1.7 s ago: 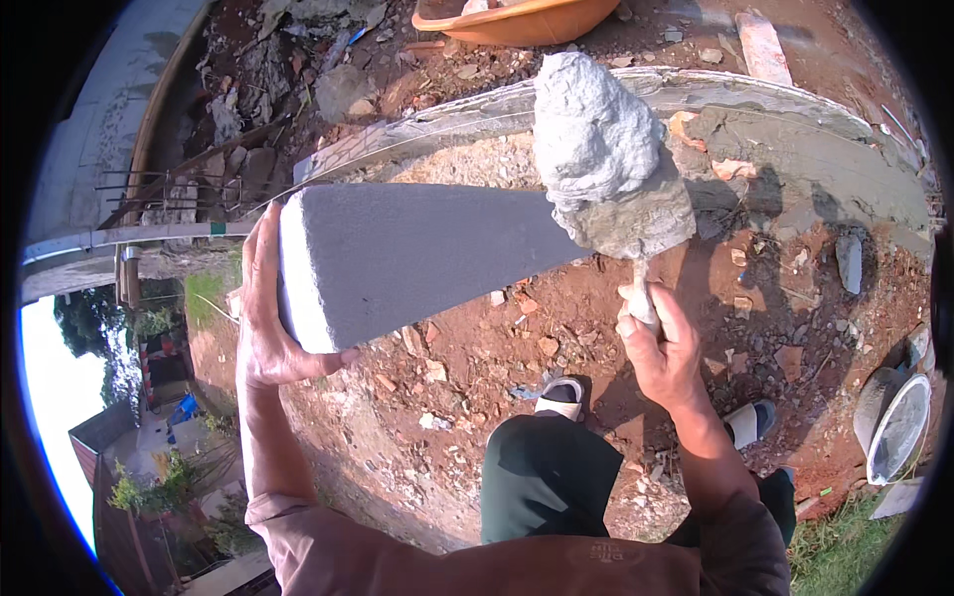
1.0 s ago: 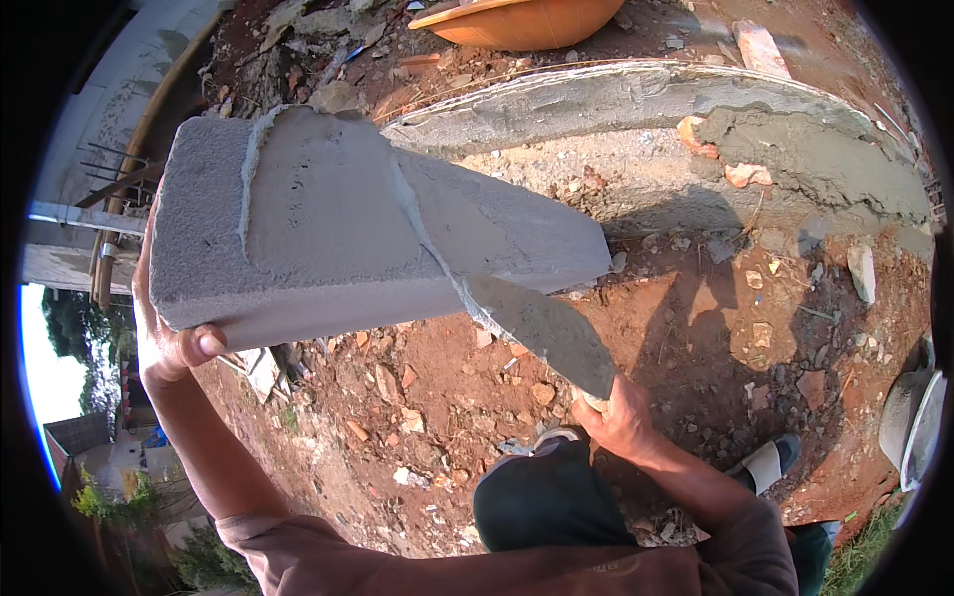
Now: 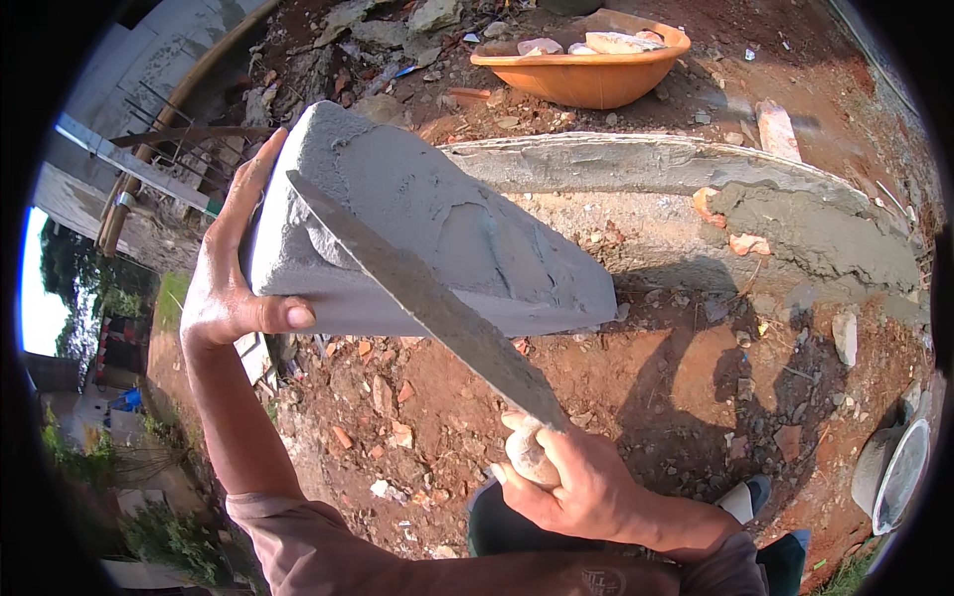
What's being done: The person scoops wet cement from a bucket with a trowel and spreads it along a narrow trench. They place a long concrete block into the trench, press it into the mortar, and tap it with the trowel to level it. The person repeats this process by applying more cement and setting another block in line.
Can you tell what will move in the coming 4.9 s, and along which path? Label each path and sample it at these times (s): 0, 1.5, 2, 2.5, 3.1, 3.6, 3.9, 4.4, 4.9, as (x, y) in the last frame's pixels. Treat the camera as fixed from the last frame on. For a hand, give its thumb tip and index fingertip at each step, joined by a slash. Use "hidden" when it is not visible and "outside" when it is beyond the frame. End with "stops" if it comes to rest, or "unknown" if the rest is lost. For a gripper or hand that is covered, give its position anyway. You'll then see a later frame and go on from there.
long gray concrete block: (425, 238) hidden hidden hidden (426, 263) (409, 275) (416, 267) (406, 268) (401, 278)
wooden-handled trowel: (470, 340) (897, 490) (885, 499) (899, 468) (591, 342) (608, 390) (576, 343) (629, 331) (633, 318)

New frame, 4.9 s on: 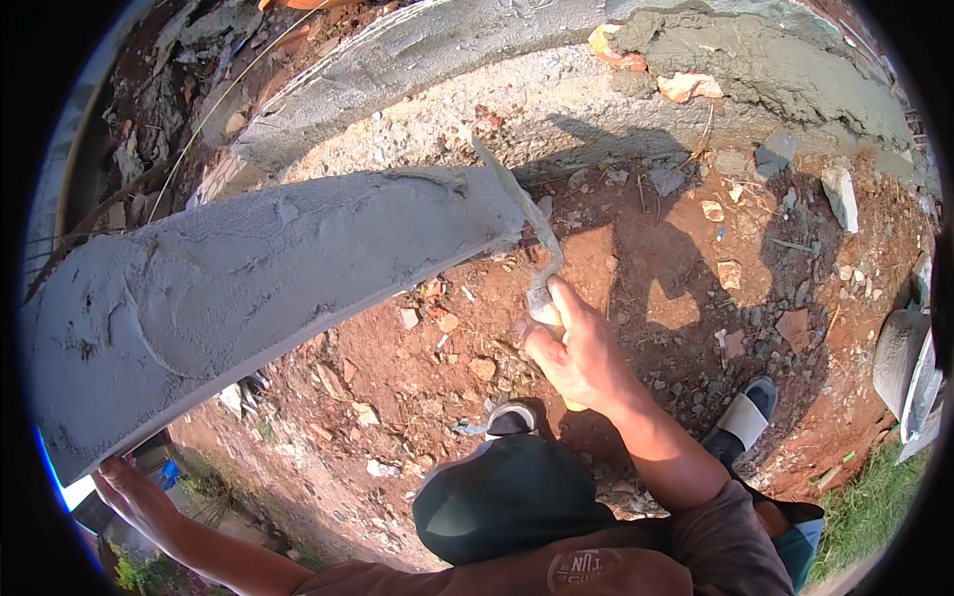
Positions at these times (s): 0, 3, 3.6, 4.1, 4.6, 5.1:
long gray concrete block: (253, 283) hidden hidden (295, 241) (281, 284) (275, 287)
wooden-handled trowel: (537, 226) (915, 400) (910, 369) (921, 354) (543, 297) (509, 293)
right hand: (518, 333)/(530, 294) (916, 419)/(907, 428) (910, 390)/(903, 402) (922, 403)/(910, 392) (538, 366)/(556, 339) (514, 396)/(531, 348)

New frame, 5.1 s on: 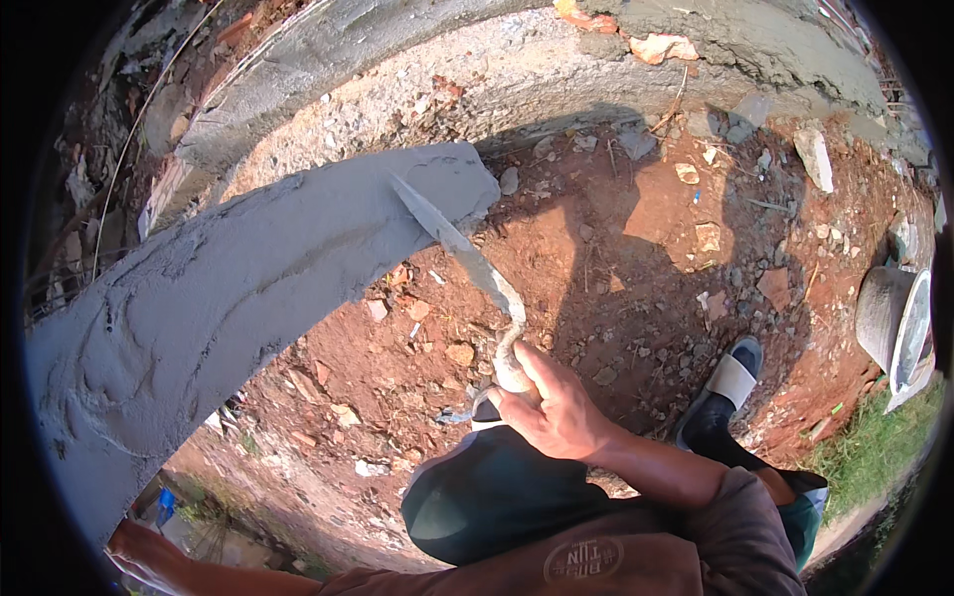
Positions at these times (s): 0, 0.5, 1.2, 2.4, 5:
long gray concrete block: (231, 298) (252, 320) (253, 327) (254, 332) hidden
wooden-handled trowel: (484, 276) (530, 196) (492, 236) (426, 267) (926, 334)
left hand: (96, 522)/(96, 503) (120, 522)/(121, 502) (135, 533)/(124, 496) (142, 521)/(135, 501) unknown
right hand: (503, 387)/(515, 333) (547, 272)/(557, 239) (520, 332)/(528, 290) (483, 314)/(489, 318) (933, 371)/(926, 371)

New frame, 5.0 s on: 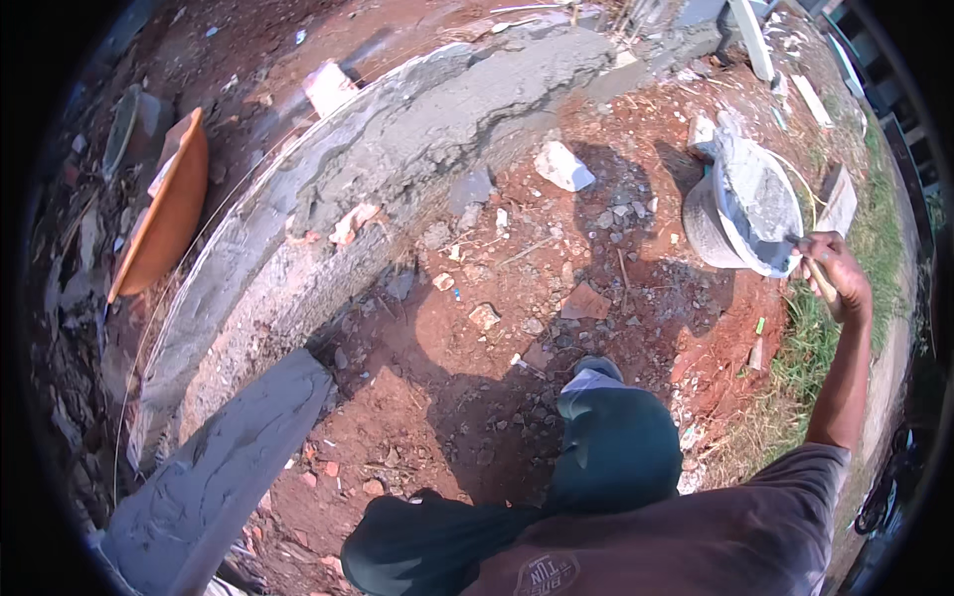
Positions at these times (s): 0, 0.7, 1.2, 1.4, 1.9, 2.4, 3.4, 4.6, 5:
long gray concrete block: hidden (182, 501) (169, 515) (172, 500) (196, 479) (200, 489) (169, 514) (177, 508) (190, 489)
wooden-handled trowel: (775, 216) (283, 471) (279, 547) (238, 509) (297, 439) (331, 372) (221, 489) (230, 498) (368, 368)
right hand: (809, 236)/(806, 243) (335, 527)/(316, 504) (320, 559)/(282, 550) (299, 550)/(263, 538) (350, 475)/(326, 447) (369, 421)/(364, 400) (294, 572)/(260, 537) (306, 536)/(269, 519) (393, 426)/(388, 395)

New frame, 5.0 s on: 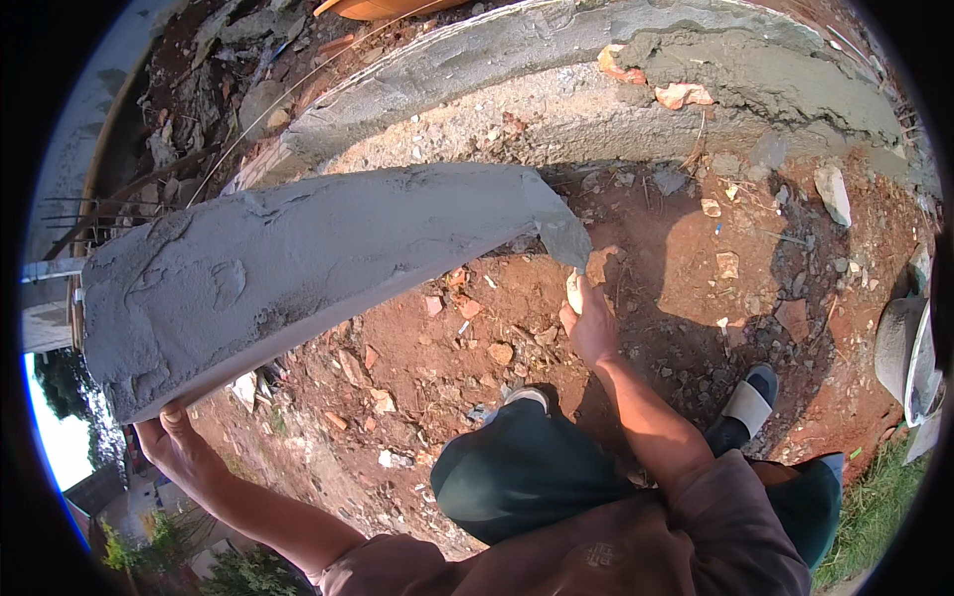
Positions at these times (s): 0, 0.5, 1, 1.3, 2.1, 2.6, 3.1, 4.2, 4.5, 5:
long gray concrete block: (291, 265) (312, 276) (322, 266) (358, 266) (424, 191) (371, 102) (547, 180) (689, 141) (710, 163) hidden
wooden-handled trowel: (563, 238) (508, 316) (533, 311) (682, 291) (918, 368) stops
left hand: (166, 405)/(146, 374) (157, 413)/(133, 392) (152, 406)/(132, 390) (203, 403)/(107, 321) (368, 390)/(257, 201) (323, 435)/(287, 173) (470, 360)/(461, 234) (537, 259)/(512, 168) (511, 276)/(505, 187) unknown
right hand: (563, 309)/(578, 276) (512, 372)/(524, 340) (527, 376)/(542, 352) (708, 385)/(726, 347) (874, 484)/(890, 400) (163, 351)/(245, 147) (614, 401)/(741, 92) (795, 118)/(730, 53) (824, 119)/(761, 55) unknown

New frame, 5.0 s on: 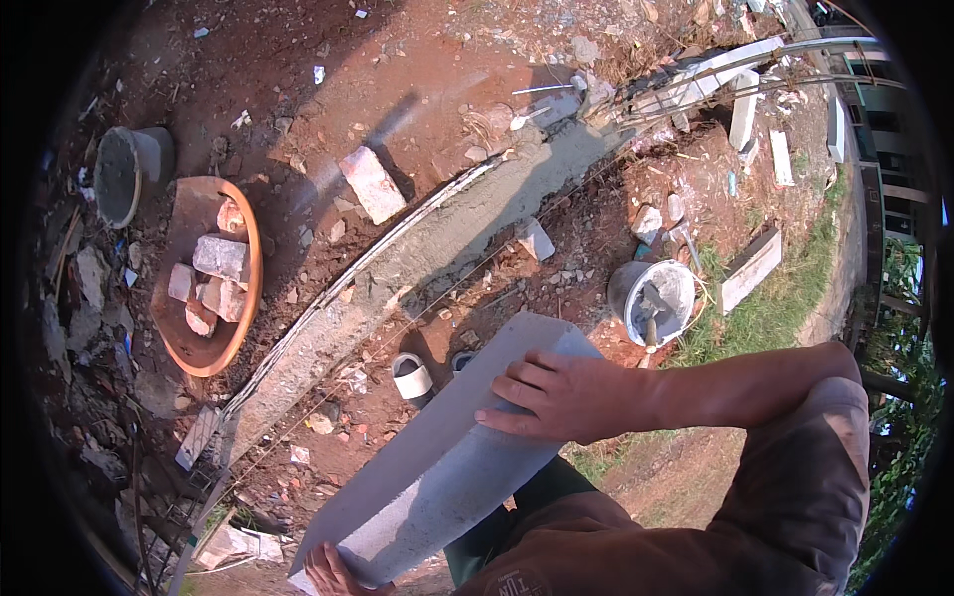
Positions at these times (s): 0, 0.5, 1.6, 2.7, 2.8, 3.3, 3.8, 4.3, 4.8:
long gray concrete block: (440, 462) (546, 231) (577, 157) (565, 174) (571, 168) (579, 152) (566, 152) (557, 146) (574, 155)
metal-handled hatchet: (687, 246) (687, 246) (687, 246) (687, 246) (687, 246) (687, 246) (687, 246) (685, 242) (735, 236)
left hand: (385, 574)/(328, 539) (422, 436)/(363, 345) (514, 267)/(495, 186) (512, 261)/(479, 190) (512, 256)/(479, 185) (518, 210)/(493, 168) (513, 204)/(509, 180) (510, 219)/(536, 165) (524, 204)/(547, 156)
right hand: (544, 422)/(493, 411) (670, 189)/(628, 140) (647, 142)/(614, 116) (649, 165)/(663, 156) (626, 175)/(631, 190) (592, 162)/(571, 184) (709, 242)/(712, 237) (690, 268)/(694, 252) (735, 258)/(738, 258)

